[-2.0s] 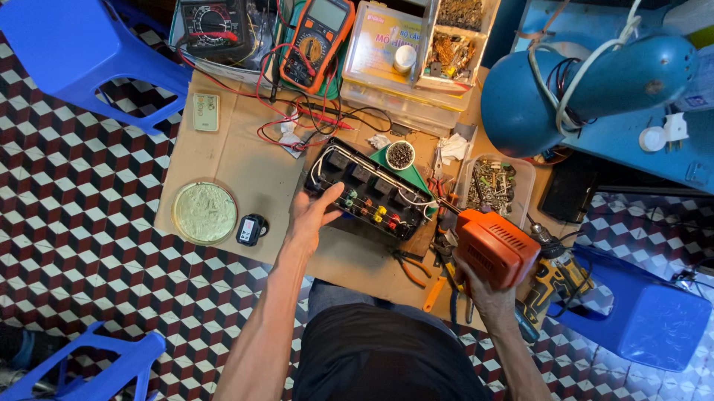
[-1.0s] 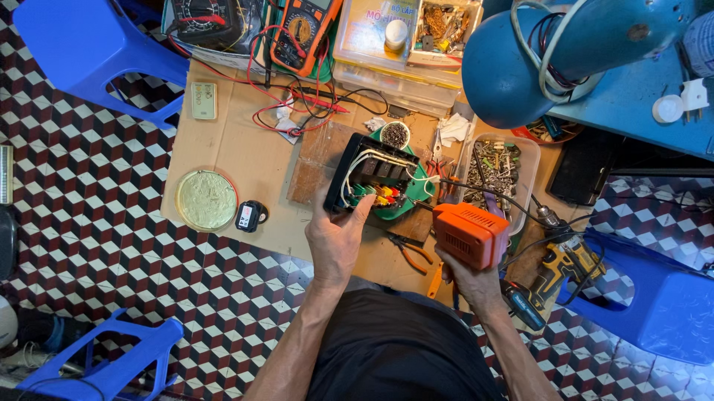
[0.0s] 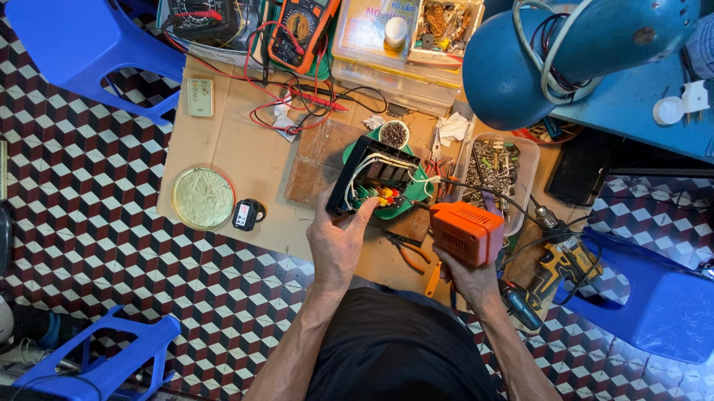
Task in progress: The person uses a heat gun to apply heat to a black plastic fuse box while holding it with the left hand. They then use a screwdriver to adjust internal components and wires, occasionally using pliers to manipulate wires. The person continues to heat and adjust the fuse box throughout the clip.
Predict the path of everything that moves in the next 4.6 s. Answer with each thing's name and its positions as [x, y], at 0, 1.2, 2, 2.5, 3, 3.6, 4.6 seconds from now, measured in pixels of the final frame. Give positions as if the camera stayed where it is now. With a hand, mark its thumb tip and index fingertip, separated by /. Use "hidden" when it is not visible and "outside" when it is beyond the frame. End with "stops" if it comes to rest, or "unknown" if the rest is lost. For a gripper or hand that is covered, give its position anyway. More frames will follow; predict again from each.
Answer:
right hand: [437, 251]/[443, 247] [436, 251]/[446, 237] [438, 251]/[448, 241] [444, 249]/[449, 245] [438, 251]/[449, 230] [439, 251]/[449, 224] [439, 253]/[449, 230]

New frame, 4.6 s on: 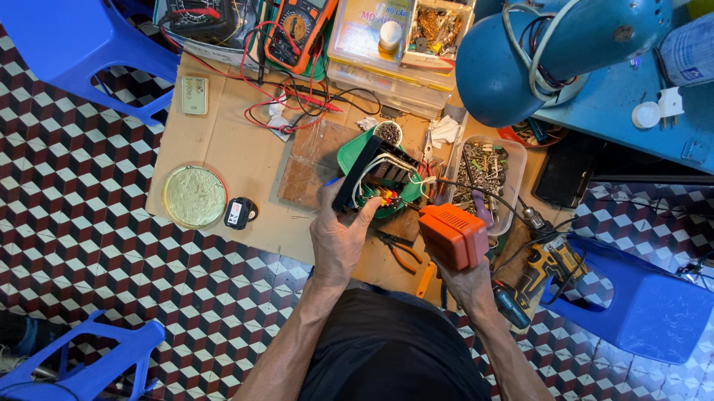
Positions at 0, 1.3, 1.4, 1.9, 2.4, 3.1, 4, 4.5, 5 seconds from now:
black plastic fuse box with colored terminals: [375, 178] [373, 174] [372, 175] [373, 175] [375, 177] [373, 177] [341, 181] [344, 189] [346, 193]
orange soldering heat gun: [452, 235] [456, 234] [456, 234] [459, 234] [455, 235] [459, 233] [489, 261] [491, 256] [480, 255]
left hand: [377, 203]/[355, 182] [372, 199]/[350, 174] [372, 201]/[351, 175] [372, 201]/[352, 176] [374, 203]/[352, 178] [373, 203]/[350, 178] [301, 175]/[296, 168] [301, 183]/[308, 181] [305, 186]/[311, 183]
right hand: [431, 254]/[441, 231] [434, 256]/[443, 237] [432, 254]/[443, 234] [434, 252]/[444, 232] [429, 254]/[442, 233] [432, 250]/[442, 231] [450, 272]/[447, 266] [454, 272]/[447, 265] [444, 272]/[443, 283]

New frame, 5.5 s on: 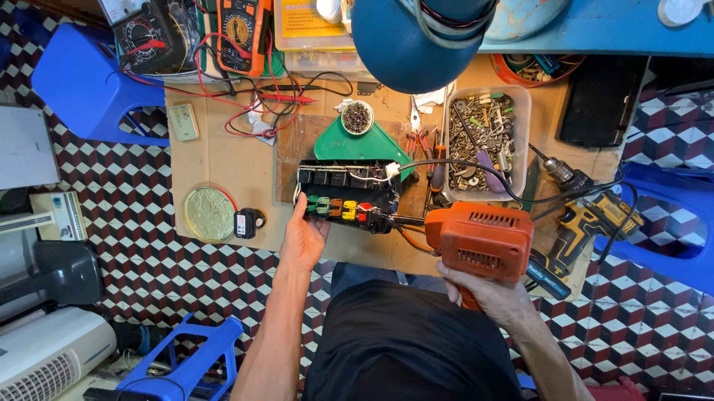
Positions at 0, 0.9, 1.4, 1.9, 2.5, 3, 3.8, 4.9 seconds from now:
black plastic fuse box with colored terminals: [347, 194] [348, 194] [324, 181] [316, 172] [319, 163] [322, 160] [326, 164] [331, 169]
orange soldering heat gun: [482, 239] [475, 237] [478, 226] [479, 221] [462, 211] [452, 206] [451, 204] [447, 208]
left hand: [301, 196]/[310, 190] [301, 196]/[309, 192] [268, 187]/[269, 174] [269, 186]/[261, 175] [303, 185]/[284, 172] [318, 188]/[298, 171] [328, 191]/[305, 177] [336, 196]/[308, 177]
right hand: [446, 270]/[446, 276] [444, 265]/[445, 268] [444, 254]/[444, 258] [442, 244]/[443, 251] [426, 233]/[429, 230] [420, 229]/[426, 223] [420, 228]/[425, 227] [417, 230]/[424, 221]

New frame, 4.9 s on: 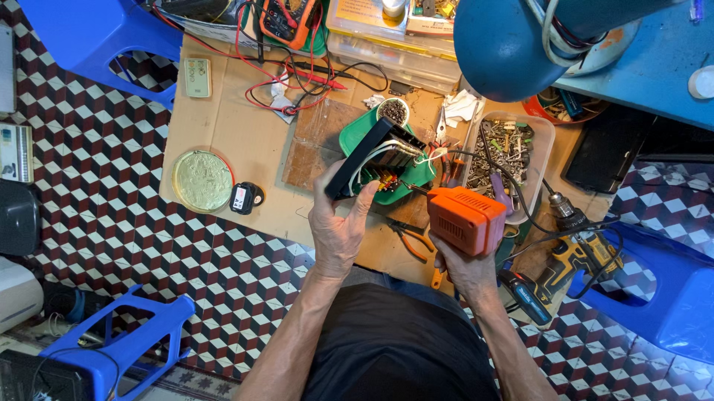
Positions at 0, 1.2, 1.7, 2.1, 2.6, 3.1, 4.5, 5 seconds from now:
black plastic fuse box with colored terminals: [375, 162] [378, 162] [381, 165] [374, 177] [367, 165] [366, 193] [368, 162] [367, 169]
orange soldering heat gun: [465, 219] [511, 278] [527, 276] [528, 257] [487, 262] [570, 190] [535, 157] [535, 157]
left hand: [374, 189]/[350, 164] [376, 187]/[352, 164] [372, 187]/[347, 169] [354, 189]/[331, 177] [341, 173]/[318, 157] [332, 192]/[329, 169] [330, 162]/[326, 153] [328, 168]/[332, 163]
right hand: [433, 236]/[439, 228] [486, 286]/[511, 269] [528, 294]/[567, 288] [527, 286]/[563, 275] [492, 289]/[524, 270] [559, 220]/[608, 213] [506, 247]/[507, 241] [514, 236]/[517, 221]

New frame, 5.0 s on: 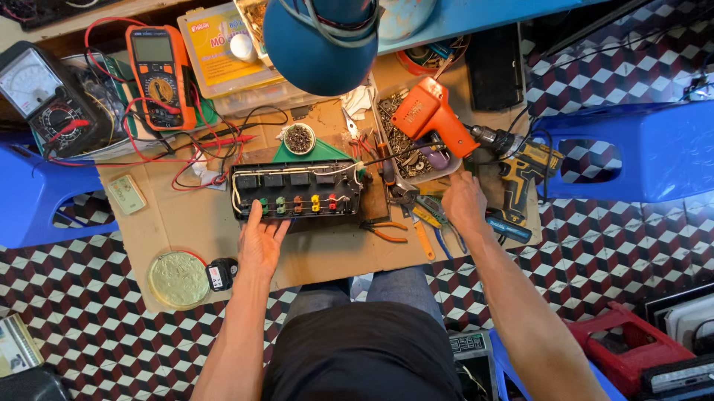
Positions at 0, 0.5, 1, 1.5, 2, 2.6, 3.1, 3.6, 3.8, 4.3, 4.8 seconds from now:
small metal screwdriver: hidden hidden hidden hidden [430, 156] [384, 234] [386, 215] [371, 205] [373, 204] [373, 204] [366, 204]
left hand: [256, 206]/[263, 201] [275, 202]/[285, 197] [276, 203]/[287, 201] [265, 198]/[273, 197] [297, 228]/[305, 227] [365, 222]/[368, 216] [363, 217]/[360, 216] [354, 211]/[343, 207] stops
right hand: [452, 186]/[449, 173] [428, 212]/[432, 201] [447, 176]/[447, 175] [440, 156]/[440, 160] [435, 168]/[443, 177] [397, 248]/[397, 246] [392, 220]/[390, 213] [378, 207]/[375, 202] [381, 207]/[378, 201] [379, 209]/[376, 202] [377, 198]/[381, 213]

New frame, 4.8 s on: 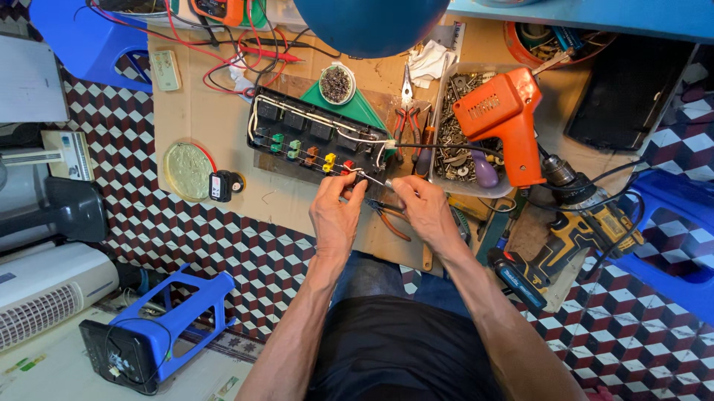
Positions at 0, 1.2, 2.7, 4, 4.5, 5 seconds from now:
black plastic fuse box with colored terminals: [319, 134] [319, 134] [319, 134] [303, 128] [314, 151] [312, 152]
small metal screwdriver: [383, 184] [384, 180] [385, 177] [385, 171] [369, 163] [413, 184]
left hand: [363, 184]/[356, 177] [368, 179]/[360, 173] [365, 181]/[358, 175] [300, 172]/[280, 155] [310, 185]/[278, 165] [311, 186]/[285, 172]
right hand: [397, 182]/[396, 199] [396, 181]/[395, 179] [390, 187]/[391, 170] [378, 175]/[386, 163] [361, 170]/[370, 156] [412, 189]/[417, 180]

